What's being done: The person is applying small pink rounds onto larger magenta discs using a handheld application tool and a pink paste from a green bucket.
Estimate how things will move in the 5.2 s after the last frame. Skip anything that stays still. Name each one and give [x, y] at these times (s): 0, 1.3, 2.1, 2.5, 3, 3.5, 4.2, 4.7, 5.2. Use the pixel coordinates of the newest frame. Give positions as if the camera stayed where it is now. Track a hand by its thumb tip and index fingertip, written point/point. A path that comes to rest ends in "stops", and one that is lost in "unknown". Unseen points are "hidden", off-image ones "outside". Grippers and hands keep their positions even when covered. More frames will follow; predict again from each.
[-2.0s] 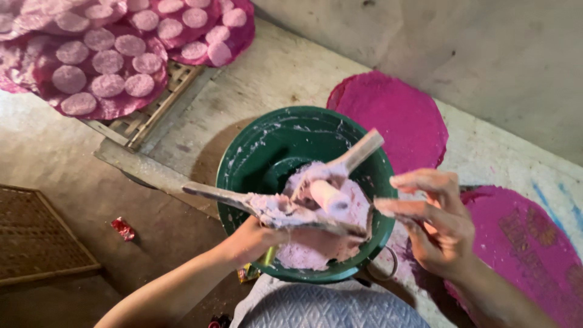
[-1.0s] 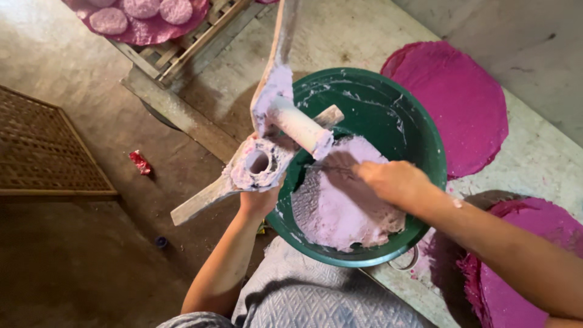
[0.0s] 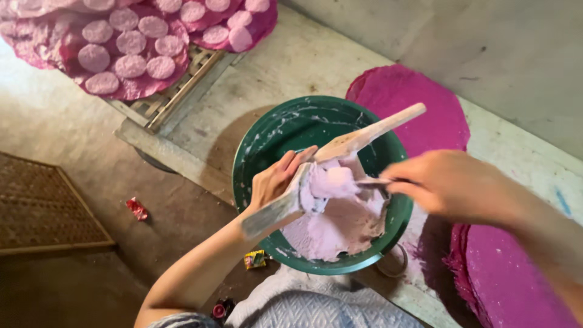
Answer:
wooden dough press with brass tube: [314, 180] [286, 157] [284, 118] [280, 118] [299, 171] [304, 166] [285, 128] [235, 110] [274, 177]
paste-covered spatula: [369, 183] [345, 168] [323, 168] [346, 167] [331, 184] [339, 176] [339, 167] [324, 211] [304, 233]
left hand: [315, 185]/[314, 144] [307, 168]/[304, 150] [294, 136]/[290, 118] [295, 129]/[287, 104] [308, 187]/[309, 166] [311, 183]/[321, 156] [300, 144]/[288, 120] [253, 128]/[241, 108] [295, 215]/[291, 195]
right hand: [392, 193]/[384, 187] [390, 190]/[376, 175] [340, 186]/[329, 164] [363, 183]/[345, 165] [357, 203]/[353, 196] [336, 191]/[335, 184] [357, 187]/[344, 166] [352, 224]/[341, 192] [377, 242]/[379, 230]

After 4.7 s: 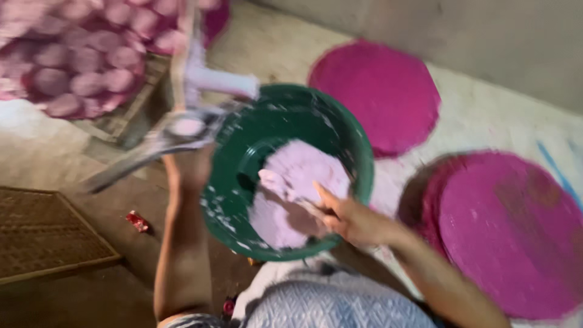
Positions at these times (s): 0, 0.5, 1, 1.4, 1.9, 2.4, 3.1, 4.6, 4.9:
wooden dough press with brass tube: [187, 118] [232, 180] [434, 239] outside outside outside [538, 237] [529, 231] [538, 228]
paste-covered spatula: [305, 203] [289, 228] stops
white ring mold: [370, 239] [370, 239] [493, 259] [460, 252] stops
left hand: [209, 133]/[194, 115] [260, 213]/[255, 194] [442, 280]/[444, 262] outside outside/[550, 323] [565, 206]/outside [459, 169]/[474, 167] [467, 162]/[482, 167] [484, 148]/[512, 161]
right hand: [322, 213]/[308, 183] [363, 226]/[364, 213] [529, 259]/[532, 247] outside outside outside/[576, 295] outside/[547, 264] [571, 252]/[555, 283] [572, 251]/[542, 275]

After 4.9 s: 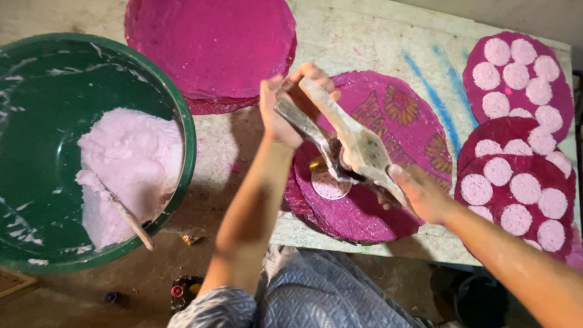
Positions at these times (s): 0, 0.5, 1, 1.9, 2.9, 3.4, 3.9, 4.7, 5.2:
wooden dough press with brass tube: [355, 153] [435, 157] [441, 156] [344, 138] [347, 121] [341, 123] [472, 174] [510, 220] [477, 239]
white ring mold: [331, 179] [332, 181] [326, 144] [326, 149] [326, 149] [326, 149] [336, 150] [340, 148] [364, 110]
left hand: [279, 76]/[313, 85] [334, 208]/[337, 147] [337, 152]/[317, 96] [264, 83]/[281, 95] [271, 70]/[286, 80] [262, 52]/[292, 54] [317, 158]/[335, 141] [336, 168]/[348, 120] [451, 253]/[472, 218]
right hand: [391, 167]/[379, 192] [484, 198]/[434, 180] [487, 198]/[429, 186] [376, 139]/[385, 175] [379, 125]/[392, 159] [378, 132]/[373, 157] [482, 204]/[445, 200] [525, 259]/[483, 228] [486, 293]/[477, 265]

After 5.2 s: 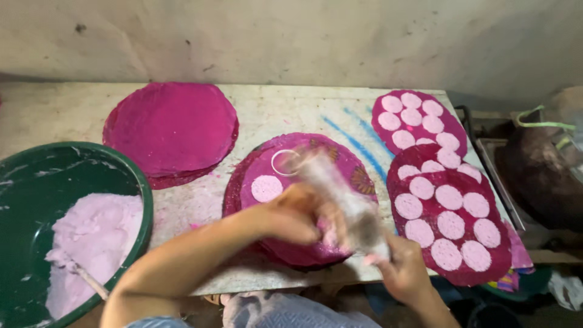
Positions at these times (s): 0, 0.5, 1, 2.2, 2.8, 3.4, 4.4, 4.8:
wooden dough press with brass tube: [355, 219] outside [24, 265] outside outside outside outside outside
paste-covered spatula: [87, 277] [87, 277] [87, 277] [80, 238] [96, 236] [27, 236] [47, 231] [79, 231]
left hand: [332, 232]/[347, 203] outside/[238, 312] outside/[6, 282] outside outside outside outside outside
right hand: [372, 262]/[374, 247] outside/[268, 325] [65, 203]/[50, 196] [71, 243]/[74, 241] [75, 232]/[74, 234] outside outside [4, 253]/outside

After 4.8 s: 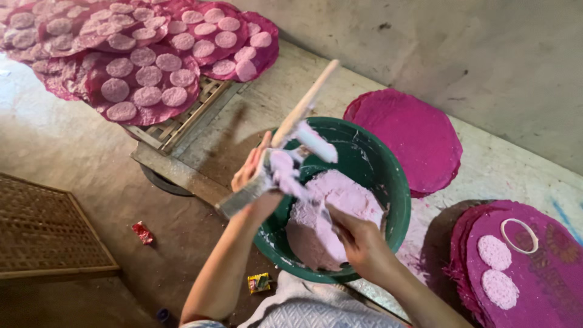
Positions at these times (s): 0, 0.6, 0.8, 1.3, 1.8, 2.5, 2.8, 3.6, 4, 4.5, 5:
wooden dough press with brass tube: [278, 162] [262, 135] [329, 169] [496, 316] outside outside outside [550, 308] [536, 263] [526, 266] [511, 251]
paste-covered spatula: [323, 212] [323, 224] [356, 189] [280, 245] stops
stack of magenta discs with sunflower print: [527, 269] [527, 269] [527, 269] [527, 269] [527, 269] [521, 305] [524, 304] [534, 291] stops
left hand: [294, 174]/[269, 137] [281, 146]/[278, 136] [325, 210]/[340, 191] [456, 317]/[455, 295] outside [451, 262]/[438, 247] [459, 281]/[440, 246] [493, 213]/[534, 221] [468, 195]/[483, 195] [459, 202]/[468, 203] [457, 187]/[468, 191]
right hand: [335, 226]/[326, 201] [344, 245]/[336, 221] [373, 215]/[382, 172] outside outside outside outside outside [579, 287]/[560, 323] [564, 281]/[563, 322] [543, 276]/[533, 303]

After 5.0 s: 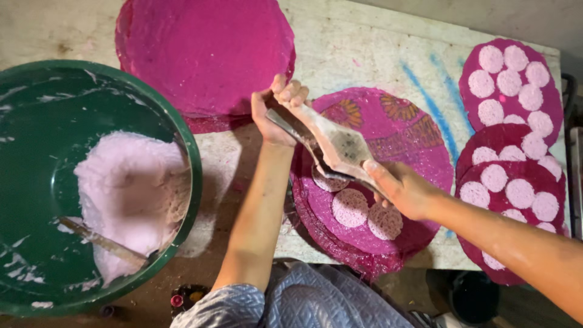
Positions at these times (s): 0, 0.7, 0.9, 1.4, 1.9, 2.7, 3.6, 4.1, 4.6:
wooden dough press with brass tube: [339, 150] [343, 144] [357, 148] [438, 167] [453, 174] [345, 130] [347, 126] [354, 113] [387, 120]
white ring mold: [330, 173] [330, 173] [330, 173] [331, 171] [338, 136] [335, 141] stops
left hand: [266, 93]/[278, 95] [276, 88]/[291, 89] [291, 96]/[315, 90] [329, 196]/[329, 144] [342, 149]/[338, 103] [258, 67]/[280, 84] [275, 69]/[289, 85] [281, 58]/[294, 72] [349, 135]/[337, 107]
right hand: [371, 165]/[372, 190] [378, 159]/[382, 185] [389, 175]/[375, 178] [473, 217]/[427, 185] [485, 223]/[433, 196] [371, 135]/[377, 162] [374, 131]/[383, 158] [381, 121]/[387, 137] [433, 144]/[410, 165]

